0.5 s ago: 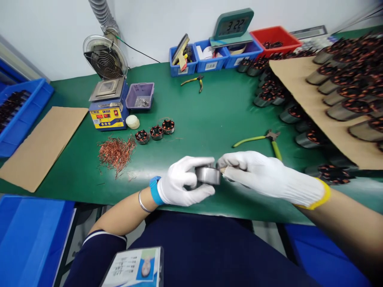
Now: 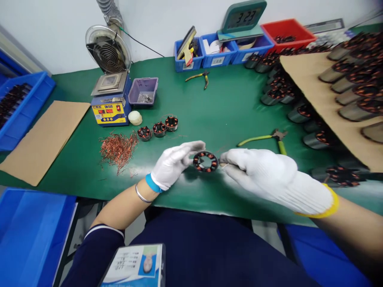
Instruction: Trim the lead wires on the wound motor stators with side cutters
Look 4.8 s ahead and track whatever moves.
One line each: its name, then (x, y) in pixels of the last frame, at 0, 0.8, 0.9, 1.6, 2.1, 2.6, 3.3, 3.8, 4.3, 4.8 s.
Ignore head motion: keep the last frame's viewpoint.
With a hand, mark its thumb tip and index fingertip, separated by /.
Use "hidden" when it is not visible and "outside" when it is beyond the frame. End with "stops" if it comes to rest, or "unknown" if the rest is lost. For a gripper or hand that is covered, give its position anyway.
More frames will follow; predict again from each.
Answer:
copper-wound motor stator: (205, 163) (199, 167) (199, 167) (198, 168) (198, 168) (197, 169) (200, 167) (207, 169) (203, 169) (198, 163)
left hand: (199, 152)/(199, 155) (204, 175)/(199, 166) (203, 175)/(197, 166) (204, 178)/(196, 162) (204, 180)/(196, 163) (193, 174)/(190, 164) (193, 169)/(191, 172) (206, 167)/(199, 148) (205, 177)/(207, 152) (208, 173)/(197, 158)
right hand: (221, 166)/(224, 167) (215, 169)/(211, 164) (217, 171)/(212, 161) unknown

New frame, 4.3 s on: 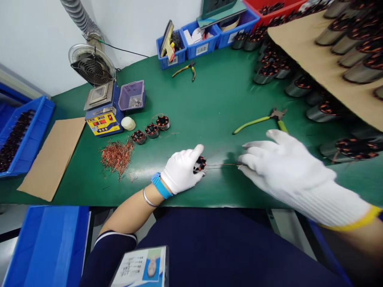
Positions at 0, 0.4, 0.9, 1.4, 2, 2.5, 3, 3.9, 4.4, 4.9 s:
copper-wound motor stator: (199, 164) (194, 159) (193, 165) (189, 162) (190, 161) (190, 163) (189, 161) (189, 161) (185, 162) (181, 163)
green-handled side cutters: (273, 120) (273, 120) (273, 120) (266, 121) (239, 145) (241, 145) (232, 173) (225, 167) (237, 160) (228, 167)
left hand: (202, 172)/(200, 147) (204, 167)/(192, 154) (199, 172)/(189, 161) (200, 163)/(192, 155) (196, 160)/(191, 156) (196, 160)/(193, 153) (196, 160)/(193, 154) (196, 160)/(193, 155) (185, 167)/(186, 149) (176, 146)/(172, 143)
right hand: (239, 162)/(240, 165) (203, 173)/(203, 157) (217, 141)/(214, 145) (269, 134)/(271, 129) (240, 165)/(250, 136) (250, 155)/(253, 147) (244, 188)/(218, 167) (223, 177)/(209, 161) (236, 167)/(221, 156) unknown

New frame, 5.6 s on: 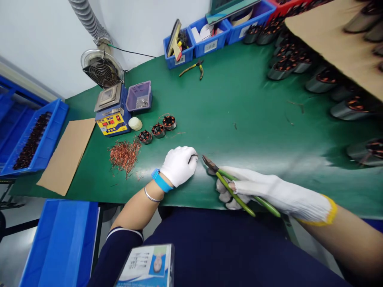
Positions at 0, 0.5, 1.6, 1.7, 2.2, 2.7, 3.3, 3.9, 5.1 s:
copper-wound motor stator: (191, 159) hidden (188, 157) (188, 157) (188, 158) (187, 158) (188, 158) (350, 46) (350, 46)
green-handled side cutters: (224, 177) (220, 173) (228, 172) (225, 170) (227, 172) (219, 168) (220, 168) hidden (263, 145)
left hand: (194, 157)/(195, 158) (197, 157)/(196, 158) (195, 161)/(191, 152) (194, 160)/(191, 152) (195, 160)/(191, 154) (195, 160)/(191, 154) (194, 160)/(191, 155) (190, 155)/(180, 136) (170, 135)/(162, 127)
right hand: (225, 183)/(213, 177) (214, 185)/(219, 180) (222, 177)/(215, 167) (220, 175)/(213, 167) (226, 181)/(215, 175) (213, 179)/(217, 172) (213, 180)/(217, 174) unknown

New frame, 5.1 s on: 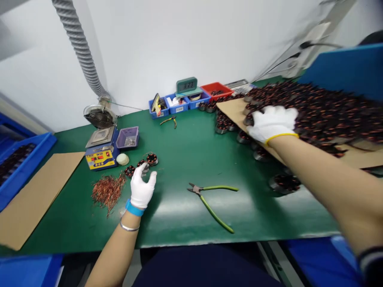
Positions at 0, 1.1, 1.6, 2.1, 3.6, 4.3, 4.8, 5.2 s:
copper-wound motor stator: (142, 166) (176, 193) (180, 198) (179, 198) (182, 204) stops
left hand: (153, 171)/(147, 163) (178, 200)/(178, 184) (178, 185)/(182, 187) (175, 211)/(176, 174) (189, 218)/(185, 200) (186, 211)/(183, 201) (187, 213)/(182, 201) (189, 213)/(183, 203)
right hand: (241, 122)/(249, 122) (191, 205)/(185, 177) (177, 205)/(174, 188) (189, 210)/(189, 196) (197, 208)/(196, 214) (187, 204)/(187, 204) unknown

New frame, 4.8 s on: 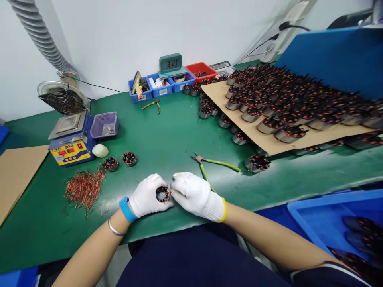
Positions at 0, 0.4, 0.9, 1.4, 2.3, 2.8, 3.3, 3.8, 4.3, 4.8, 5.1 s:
copper-wound motor stator: (163, 194) (162, 194) (163, 193) (164, 193) (161, 195) (169, 201) (169, 193) (169, 200) (164, 188) (163, 200) (165, 190)
left hand: (170, 202)/(165, 191) (173, 202)/(167, 192) (173, 202)/(167, 194) (172, 202)/(167, 194) (152, 172)/(162, 183) (164, 208)/(168, 194) (158, 189)/(172, 191) (172, 231)/(167, 212) (161, 204)/(167, 186) (171, 218)/(163, 181) (171, 196)/(164, 172)

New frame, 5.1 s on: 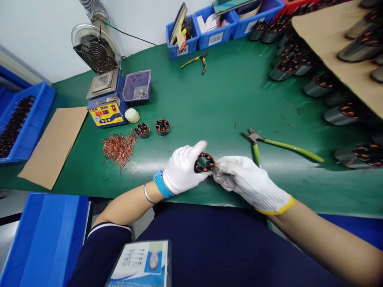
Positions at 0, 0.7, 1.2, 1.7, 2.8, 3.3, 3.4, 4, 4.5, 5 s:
copper-wound motor stator: (204, 163) (194, 162) (191, 159) (190, 160) (190, 160) (189, 160) (189, 160) (187, 163) (188, 159) (190, 156)
left hand: (210, 171)/(205, 144) (191, 174)/(194, 132) (197, 170)/(186, 128) (196, 171)/(189, 132) (199, 174)/(188, 131) (196, 172)/(191, 133) (197, 173)/(194, 137) (190, 155)/(183, 132) (197, 172)/(190, 156) (200, 171)/(194, 152)
right hand: (212, 165)/(220, 176) (220, 181)/(218, 177) (201, 134)/(194, 128) (206, 151)/(200, 135) (201, 165)/(199, 159) (202, 162)/(199, 153) (202, 162)/(199, 157) (199, 163)/(195, 158) (203, 161)/(204, 159) (205, 157)/(203, 158)

